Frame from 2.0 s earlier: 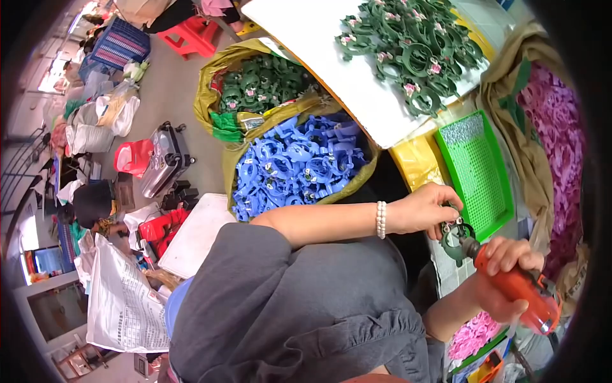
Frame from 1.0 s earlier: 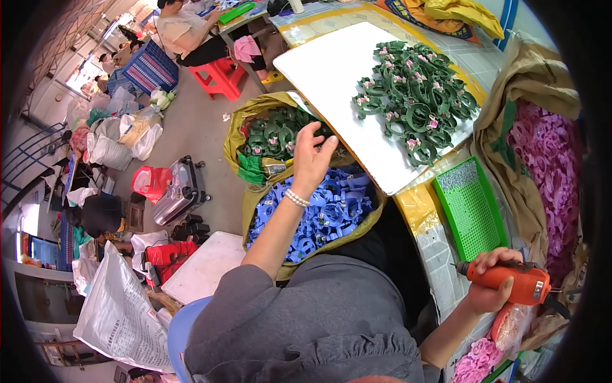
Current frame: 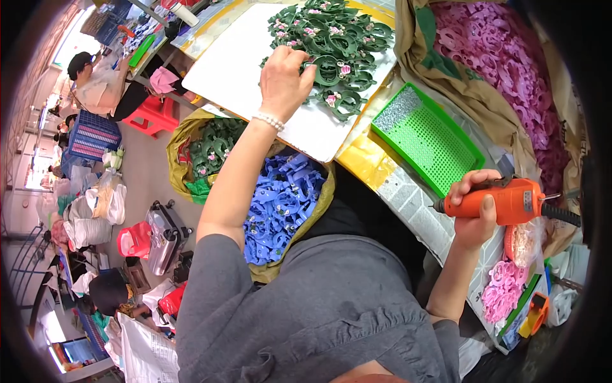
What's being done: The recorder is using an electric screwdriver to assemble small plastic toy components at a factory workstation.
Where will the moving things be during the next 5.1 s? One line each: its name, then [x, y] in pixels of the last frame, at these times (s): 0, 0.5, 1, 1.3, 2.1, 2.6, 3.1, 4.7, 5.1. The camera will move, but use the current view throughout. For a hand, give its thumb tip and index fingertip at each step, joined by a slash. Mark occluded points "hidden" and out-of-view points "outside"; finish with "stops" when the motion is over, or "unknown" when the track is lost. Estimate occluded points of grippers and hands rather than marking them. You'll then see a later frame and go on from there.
orange electric screwdriver: [497, 202] [498, 211] [496, 208] [497, 162] [494, 148] [499, 148] [498, 169] [486, 151] [482, 148]
green plastic toy ring piece: hidden hidden hidden [370, 110] [437, 171] [443, 152] [425, 154] [395, 168] [392, 169]
left hand: [312, 67]/[307, 59] [315, 63]/[313, 61] [312, 54]/[309, 56] [364, 81]/[359, 80] [456, 139]/[455, 133] [431, 165]/[433, 154] [432, 171]/[431, 150] [394, 175]/[398, 160] [391, 173]/[399, 162]
right hand: [489, 199]/[480, 176] [489, 207]/[480, 185] [484, 202]/[480, 185] [457, 156]/[467, 144] [455, 153]/[464, 143] [464, 147]/[472, 143] [468, 155]/[475, 153] [488, 154]/[482, 142] [474, 129]/[471, 130]

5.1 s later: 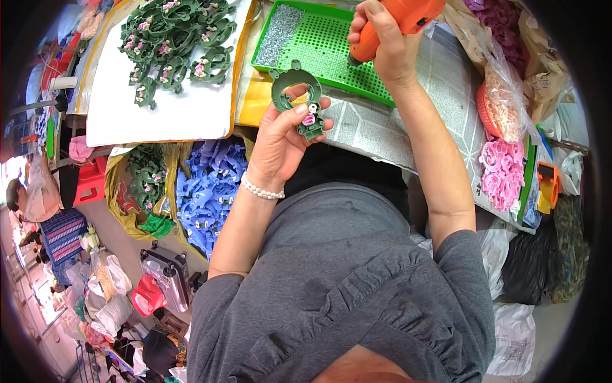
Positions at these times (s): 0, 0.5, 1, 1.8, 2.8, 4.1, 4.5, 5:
orange electric screwdriver: [397, 21] [424, 25] [430, 67] [422, 70] [399, 27] [392, 24] [424, 22] [432, 89]
green plastic toy ring piece: [300, 100] [300, 100] [301, 100] [305, 102] [290, 91] [302, 97] [311, 94] [321, 86]
left hand: [299, 106]/[306, 87] [290, 101]/[304, 88] [311, 114]/[304, 90] [321, 119]/[310, 93] [304, 105]/[295, 82] [312, 112]/[306, 91] [325, 112]/[315, 90] [338, 107]/[323, 87]
right hand: [372, 2]/[370, 7] [457, 7]/outside [442, 42]/[359, 21] [399, 55]/[349, 31] outside [367, 6]/[367, 12] [451, 11]/outside [518, 139]/[394, 31]

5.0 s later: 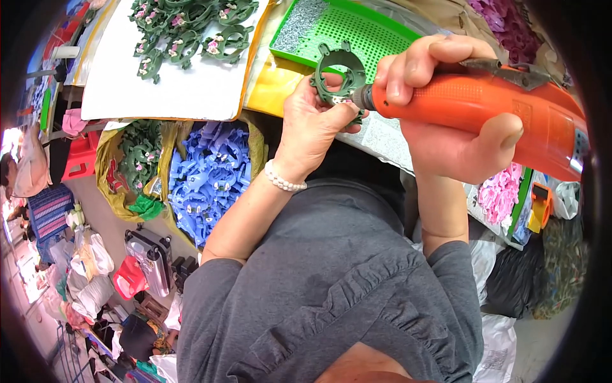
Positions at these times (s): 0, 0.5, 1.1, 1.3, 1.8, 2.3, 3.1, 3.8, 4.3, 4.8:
orange electric screwdriver: [473, 107] [467, 120] [474, 111] [467, 96] [458, 85] [454, 55] [442, 56] [435, 53] [445, 56] [454, 58]
green plastic toy ring piece: [341, 80] [343, 81] [295, 73] [171, 94] hidden hidden hidden hidden hidden hidden
left hand: [357, 104]/[342, 81] [364, 97]/[351, 82] [320, 97]/[299, 77] [196, 100]/[176, 92] [133, 135]/[123, 154] [166, 141]/[143, 143] [175, 104]/[163, 101] [158, 91]/[147, 86] [152, 122]/[150, 118] [128, 51]/[122, 43]
right hand: [537, 165]/[451, 46] [508, 156]/[429, 62] [531, 148]/[464, 52] [515, 118]/[444, 38] [479, 85]/[426, 43] [476, 48]/[420, 16] [450, 41]/[407, 20] [427, 45]/[405, 31] unknown

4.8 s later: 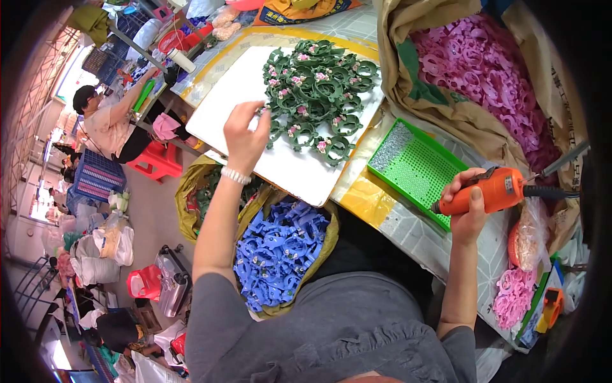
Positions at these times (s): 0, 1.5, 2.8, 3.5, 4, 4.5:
orange electric screwdriver: [483, 193] [488, 193] [484, 189] [482, 162] [478, 163] [477, 165]
green plastic toy ring piece: hidden [327, 73] [371, 180] [391, 212] [399, 210] [400, 212]
left hand: [266, 114]/[264, 105] [326, 75]/[319, 70] [358, 168]/[378, 170] [394, 220]/[395, 206] [404, 219]/[398, 203] [405, 221]/[400, 205]
right hand: [475, 188]/[469, 174] [474, 189]/[472, 175] [475, 179]/[469, 171] [476, 153]/[464, 145] stops

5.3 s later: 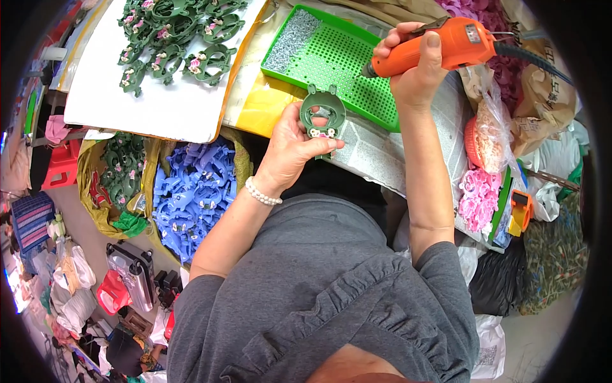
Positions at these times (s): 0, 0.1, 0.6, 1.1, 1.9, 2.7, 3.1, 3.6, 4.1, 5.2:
orange electric screwdriver: [433, 49] [441, 51] [453, 133] [440, 129] [438, 133] [427, 65] [427, 68] [426, 68] [427, 67] [443, 164]
green plastic toy ring piece: [323, 118] [322, 118] [320, 116] [321, 116] [326, 117] [322, 112] [324, 113] [326, 113] [327, 114] [335, 122]
left hand: [333, 139]/[321, 108] [333, 140]/[319, 107] [335, 136]/[317, 109] [338, 136]/[318, 106] [343, 138]/[319, 107] [338, 130]/[323, 103] [339, 132]/[324, 105] [339, 132]/[327, 103] [341, 134]/[326, 105] [351, 146]/[328, 111]
right hand: [433, 36]/[404, 28] [447, 40]/[410, 28] [510, 174]/[433, 82] [485, 148]/[407, 82] [466, 158]/[393, 90] [423, 57]/[394, 45] [426, 61]/[394, 47] [427, 60]/[395, 46] [426, 61]/[396, 47] [497, 200]/[416, 111]

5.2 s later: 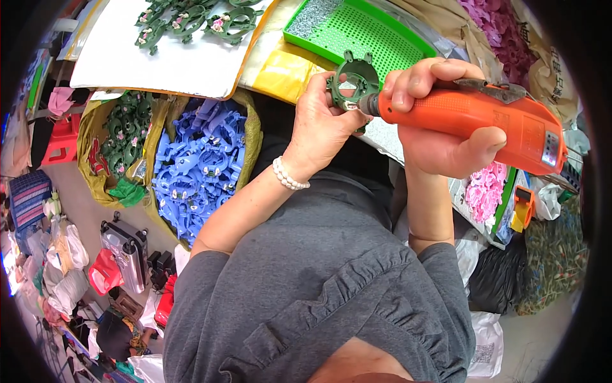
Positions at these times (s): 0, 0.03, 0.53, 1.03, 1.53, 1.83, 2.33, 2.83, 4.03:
orange electric screwdriver: [469, 115] [469, 116] [455, 124] [483, 114] [470, 103] [463, 96] [470, 101] [461, 36] [439, 31]
green plastic toy ring piece: [355, 88] [355, 88] [346, 85] [209, 65] hidden hidden hidden hidden hidden
green plastic toy ring piece: [149, 37] [149, 37] [149, 37] [149, 37] [149, 37] [149, 37] [153, 51] [185, 62] [335, 72]
left hand: [370, 112]/[348, 79] [370, 112]/[348, 79] [365, 109]/[346, 84] [236, 82]/[199, 61] [127, 93]/[101, 101] [148, 32]/[140, 28] [148, 56]/[140, 54] [181, 67]/[193, 52] [347, 86]/[342, 67]
right hand: [517, 154]/[443, 64] [517, 156]/[444, 66] [489, 166]/[426, 81] [531, 150]/[479, 64] [495, 113]/[445, 65] [485, 102]/[443, 64] [486, 105]/[449, 67] [452, 24]/[433, 15] [429, 15]/[415, 12]

